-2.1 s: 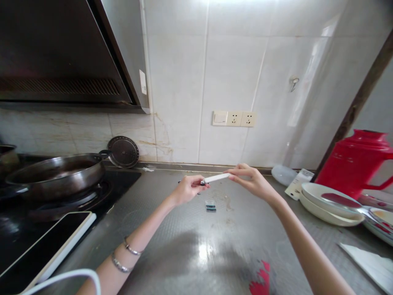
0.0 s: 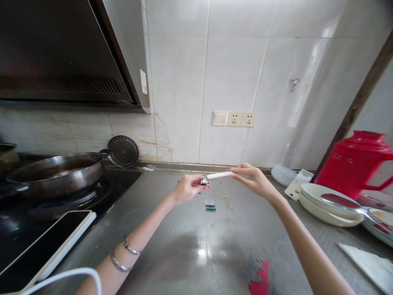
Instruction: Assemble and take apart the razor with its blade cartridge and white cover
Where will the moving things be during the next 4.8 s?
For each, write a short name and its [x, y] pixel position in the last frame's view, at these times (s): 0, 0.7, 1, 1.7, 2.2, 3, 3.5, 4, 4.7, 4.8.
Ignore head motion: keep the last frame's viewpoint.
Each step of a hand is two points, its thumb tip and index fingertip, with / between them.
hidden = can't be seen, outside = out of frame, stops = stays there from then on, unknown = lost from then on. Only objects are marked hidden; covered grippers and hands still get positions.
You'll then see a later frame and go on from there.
white toothbrush: [228, 174] [231, 173] [232, 165] [225, 166] [225, 172] [222, 177] [217, 176] [218, 177] [214, 178] [216, 176]
left hand: [209, 188]/[211, 187] [210, 188]/[211, 187] [208, 185]/[206, 183] [201, 176]/[203, 174] [203, 178]/[206, 181] [204, 180]/[207, 183] [199, 177]/[203, 181] stops
right hand: [232, 176]/[225, 173] [235, 176]/[229, 173] [237, 169]/[231, 167] [227, 172]/[221, 170] [226, 174]/[221, 177] [225, 179]/[219, 182] [221, 181]/[212, 173] [220, 180]/[211, 173] stops

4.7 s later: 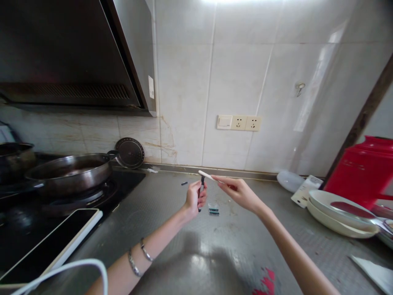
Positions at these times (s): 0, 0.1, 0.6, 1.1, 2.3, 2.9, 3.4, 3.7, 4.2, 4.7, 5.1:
black and silver razor handle: [201, 192] [201, 191] [201, 191] [198, 189] [201, 185] [207, 190] [206, 188] [204, 186] [204, 185] [206, 186] [200, 186]
white toothbrush: [217, 181] [220, 179] [218, 182] [224, 175] [217, 179] [218, 198] [218, 201] [213, 204] [215, 197] [219, 191] [227, 200]
left hand: [203, 181]/[205, 186] [203, 181]/[205, 187] [203, 182]/[206, 187] [200, 179]/[204, 183] [206, 182]/[205, 180] [213, 187]/[212, 185] [213, 185]/[212, 183] [211, 183]/[210, 181] [210, 183]/[210, 181] [211, 185]/[211, 182] [206, 180]/[208, 178]
right hand: [220, 184]/[212, 176] [221, 183]/[212, 175] [221, 185]/[212, 177] [225, 180]/[218, 170] [215, 183]/[212, 173] [216, 196]/[218, 185] [216, 200]/[219, 187] [212, 201]/[215, 187] [212, 196]/[217, 183] [214, 194]/[218, 181] [225, 199]/[228, 184]

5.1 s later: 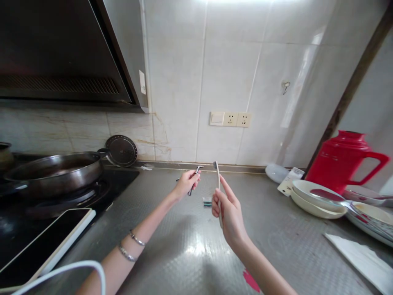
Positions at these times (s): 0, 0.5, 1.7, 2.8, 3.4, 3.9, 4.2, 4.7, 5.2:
black and silver razor handle: [194, 180] [194, 179] [191, 173] [194, 176] [196, 178] [199, 189] [198, 188] [196, 185] [197, 184]
white toothbrush: [219, 192] [226, 189] [222, 179] [224, 178] [222, 179] [218, 181] stops
left hand: [200, 175]/[202, 173] [200, 174]/[198, 174] [198, 174]/[199, 173] [200, 178]/[201, 176] [202, 179]/[203, 177] [203, 182]/[206, 186] [202, 181]/[205, 186] [201, 180]/[204, 185] [199, 177]/[202, 183]
right hand: [217, 190]/[220, 177] [226, 188]/[227, 176] [226, 185]/[217, 175] [229, 184]/[219, 174] [229, 186]/[219, 176] [223, 187]/[214, 177] stops

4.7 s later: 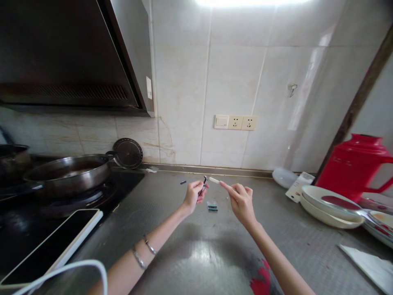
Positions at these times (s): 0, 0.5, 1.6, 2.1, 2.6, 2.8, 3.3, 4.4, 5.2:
black and silver razor handle: [201, 188] [202, 187] [199, 180] [198, 182] [197, 180] [198, 185] [199, 188] [198, 187] [201, 190]
white toothbrush: [225, 185] [222, 186] hidden [220, 178] [220, 173] [221, 171] [206, 197] [202, 208] [207, 206]
left hand: [206, 184]/[209, 189] [204, 181]/[208, 186] [205, 182]/[207, 181] [203, 182]/[206, 183] [203, 182]/[204, 182] [203, 181]/[203, 182] [202, 183]/[202, 182] [201, 181]/[202, 182] [204, 184]/[205, 184]

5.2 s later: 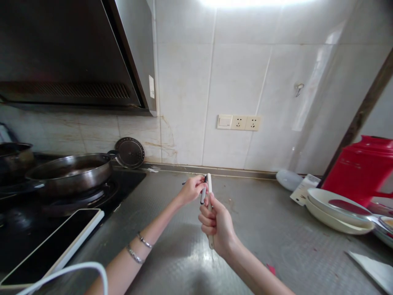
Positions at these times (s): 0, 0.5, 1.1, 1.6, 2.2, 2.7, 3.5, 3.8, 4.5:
black and silver razor handle: [204, 191] [200, 184] [204, 194] [206, 200] [205, 201] [205, 201] stops
white toothbrush: [210, 209] [213, 204] [221, 175] [222, 181] [220, 181] [223, 184] stops
left hand: [207, 185]/[208, 185] [204, 175]/[203, 176] [208, 185]/[207, 191] [209, 194]/[210, 198] [208, 196]/[209, 199] stops
right hand: [209, 190]/[209, 204] [213, 190]/[209, 198] [216, 172]/[217, 180] [216, 181]/[220, 188] [214, 180]/[218, 188] [213, 183]/[218, 190] stops

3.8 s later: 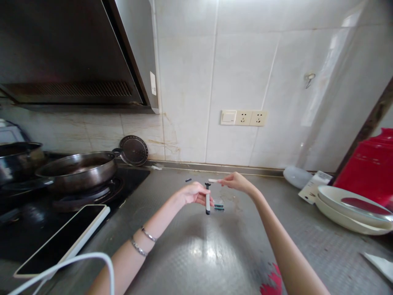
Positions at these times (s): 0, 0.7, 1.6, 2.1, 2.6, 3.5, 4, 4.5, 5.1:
black and silver razor handle: [208, 199] [209, 201] [196, 183] [193, 182] [195, 183] [199, 187] [208, 192] stops
white toothbrush: [225, 182] [224, 181] [229, 168] [216, 192] [210, 216] stops
left hand: [213, 193]/[211, 196] [214, 195]/[211, 198] [201, 175]/[199, 177] [197, 174]/[196, 175] [198, 176]/[198, 178] [206, 181]/[204, 181] [214, 187]/[212, 185] stops
right hand: [219, 182]/[223, 189] [217, 182]/[221, 189] [226, 169]/[229, 178] [214, 190]/[216, 193] [210, 208]/[211, 213] [225, 197]/[223, 198] [221, 205]/[219, 204] stops

